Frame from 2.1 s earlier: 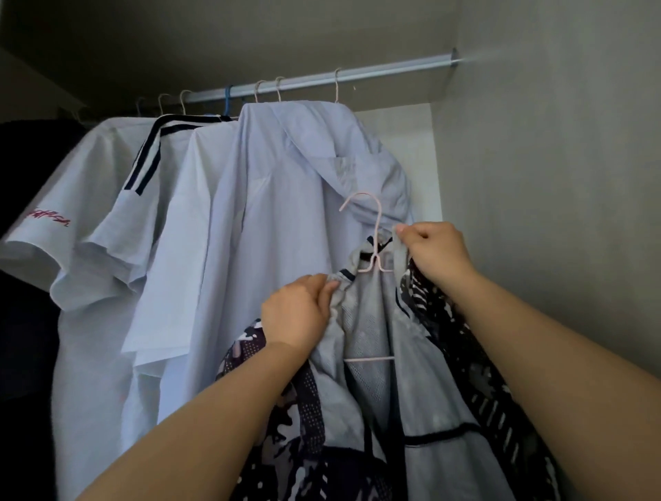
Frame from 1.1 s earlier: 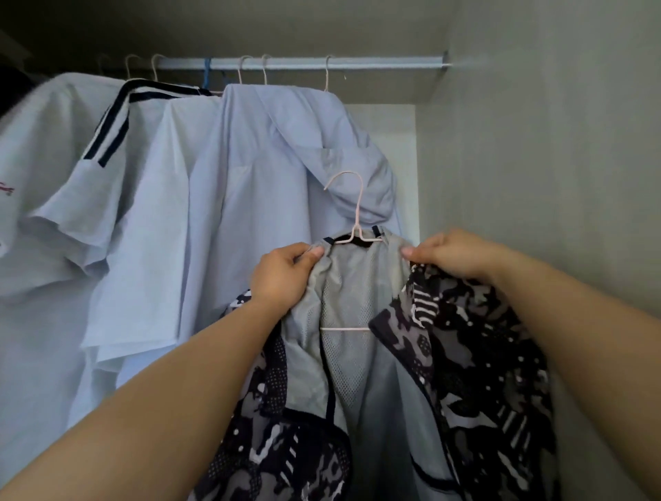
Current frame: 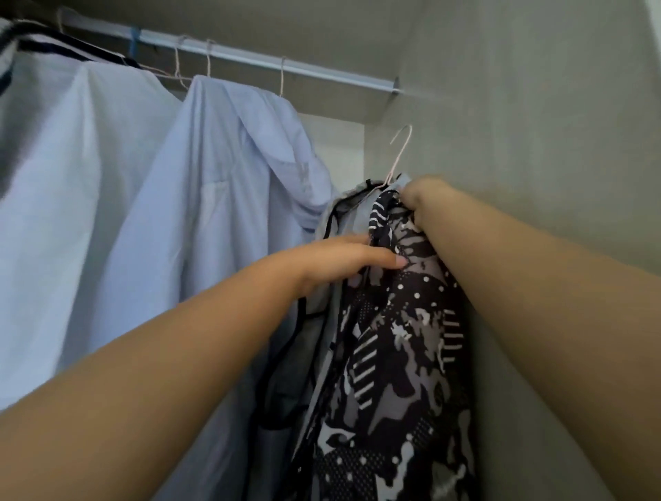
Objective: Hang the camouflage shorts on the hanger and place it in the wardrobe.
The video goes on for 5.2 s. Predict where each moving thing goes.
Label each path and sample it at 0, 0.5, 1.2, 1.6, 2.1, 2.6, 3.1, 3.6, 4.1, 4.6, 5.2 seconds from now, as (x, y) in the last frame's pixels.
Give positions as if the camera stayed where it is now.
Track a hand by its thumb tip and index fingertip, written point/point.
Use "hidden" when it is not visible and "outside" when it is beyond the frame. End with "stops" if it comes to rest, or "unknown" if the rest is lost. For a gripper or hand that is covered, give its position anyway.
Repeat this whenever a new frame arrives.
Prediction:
camouflage shorts: (377, 351) (368, 314) (368, 241) (372, 214) (375, 223) (381, 219) (380, 234) (376, 255) (375, 317) (361, 352) (361, 352)
pink wire hanger: (388, 180) (369, 155) (359, 103) (350, 93) (357, 113) (359, 109) (352, 114) (353, 109) (355, 101) hidden hidden
left hand: (404, 261)/(398, 251) (398, 238)/(353, 208) (378, 172)/(367, 171) (382, 152)/(378, 157) (393, 173)/(382, 177) (406, 156)/(395, 167) (397, 166)/(387, 176) (400, 175)/(385, 165) (393, 265)/(366, 209) (346, 456)/(310, 383) outside
right hand: (398, 197)/(399, 197) (374, 174)/(373, 171) (372, 121)/(372, 126) (368, 102)/(374, 110) (377, 125)/(385, 127) (390, 111)/(392, 110) (388, 132)/(393, 131) (390, 136)/(396, 139) (380, 231)/(396, 226) (362, 390)/(370, 338) outside

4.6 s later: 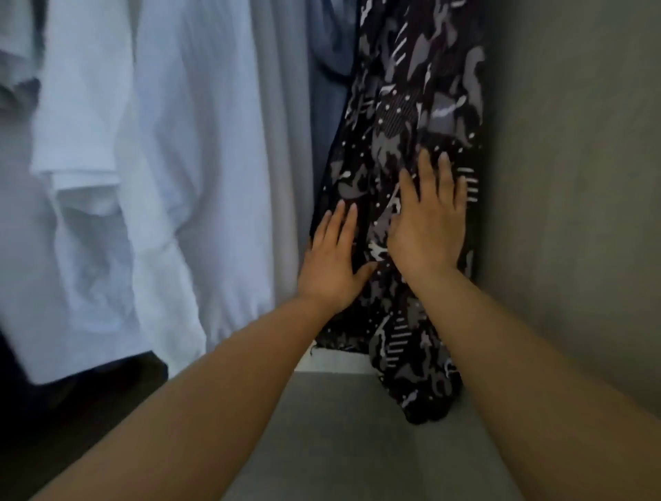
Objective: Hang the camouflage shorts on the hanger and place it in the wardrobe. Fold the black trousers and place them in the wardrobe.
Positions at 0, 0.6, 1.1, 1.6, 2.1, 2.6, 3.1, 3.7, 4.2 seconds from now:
left hand: (379, 260)/(349, 202) outside/(210, 456) outside unknown
right hand: (396, 208)/(408, 163) (288, 472)/(288, 406) outside unknown

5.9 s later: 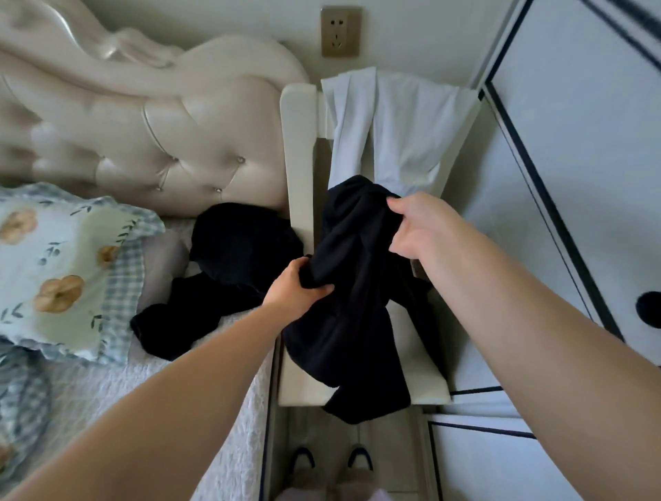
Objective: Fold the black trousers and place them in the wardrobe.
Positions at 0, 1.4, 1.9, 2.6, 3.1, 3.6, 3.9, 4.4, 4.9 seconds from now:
black drawstring trousers: (356, 294) (362, 321) (376, 324) (348, 308) (321, 303) (301, 294) (307, 289) (331, 306) (339, 320)
left hand: (332, 285)/(308, 258) (340, 260)/(344, 230) (376, 264)/(379, 256) (311, 256)/(320, 236) (283, 234)/(292, 213) (248, 201)/(253, 175) (190, 186)/(163, 160) (201, 266)/(204, 192) (204, 296)/(214, 251)
right hand: (376, 204)/(370, 208) (350, 255)/(352, 253) (379, 241)/(381, 245) (415, 310)/(405, 300) (375, 295)/(382, 236) (370, 268)/(372, 268) (389, 171)/(390, 178) (394, 180)/(356, 174) (408, 200)/(383, 195)

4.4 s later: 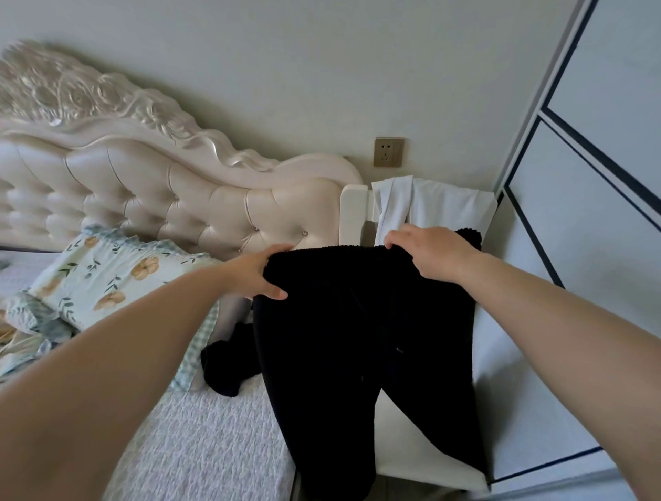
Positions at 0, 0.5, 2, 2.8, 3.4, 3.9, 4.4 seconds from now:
black drawstring trousers: (367, 351) (373, 367) (378, 353) (350, 234) (376, 215) (396, 222) (377, 225)
left hand: (283, 297)/(291, 250) (279, 320)/(290, 290) (294, 267)/(274, 251) (193, 55)/(188, 63) outside outside/(424, 26) (375, 19)/(373, 29)
right hand: (418, 252)/(391, 246) (428, 267)/(410, 262) (470, 260)/(481, 262) outside outside (425, 11)/(407, 29) (446, 122)/(451, 107)

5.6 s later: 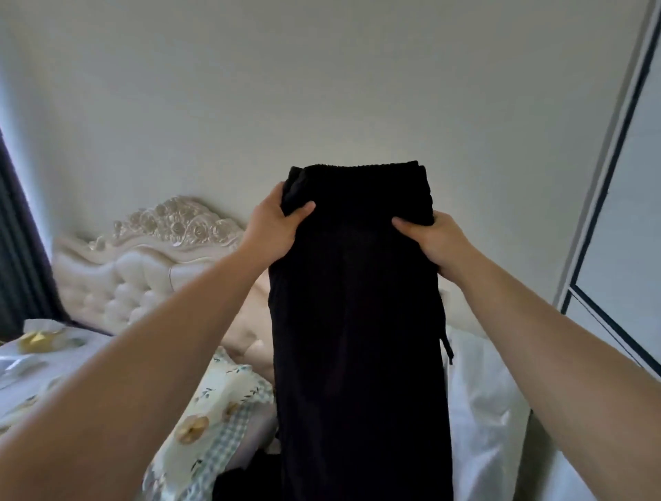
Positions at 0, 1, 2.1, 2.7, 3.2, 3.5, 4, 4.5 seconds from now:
black drawstring trousers: (359, 341) outside outside outside outside outside outside outside
left hand: (312, 198)/(304, 186) (5, 438)/outside outside outside outside outside outside outside
right hand: (389, 220)/(393, 216) (112, 416)/(112, 409) outside outside outside outside outside outside

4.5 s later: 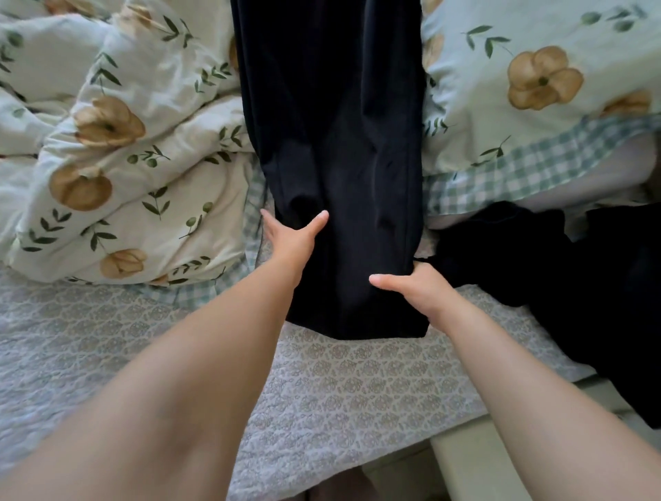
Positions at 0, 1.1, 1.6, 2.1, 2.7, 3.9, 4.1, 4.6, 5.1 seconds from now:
black drawstring trousers: (339, 150) (328, 199) (327, 224) (339, 197) (339, 240) (343, 250) (338, 247) (339, 250) (339, 253)
left hand: (327, 211)/(265, 207) (255, 374)/(245, 374) (267, 403)/(265, 366) (239, 240)/(257, 228) (290, 392)/(288, 378) (287, 388)/(275, 392) (270, 401)/(270, 400) (310, 433)/(299, 389) (282, 385)/(287, 377)
right hand: (366, 279)/(370, 265) (425, 381)/(434, 369) (400, 399)/(407, 405) (459, 248)/(459, 237) (428, 375)/(416, 369) (417, 388)/(419, 389) (424, 392)/(419, 384) (400, 451)/(393, 404) (414, 389)/(399, 376)

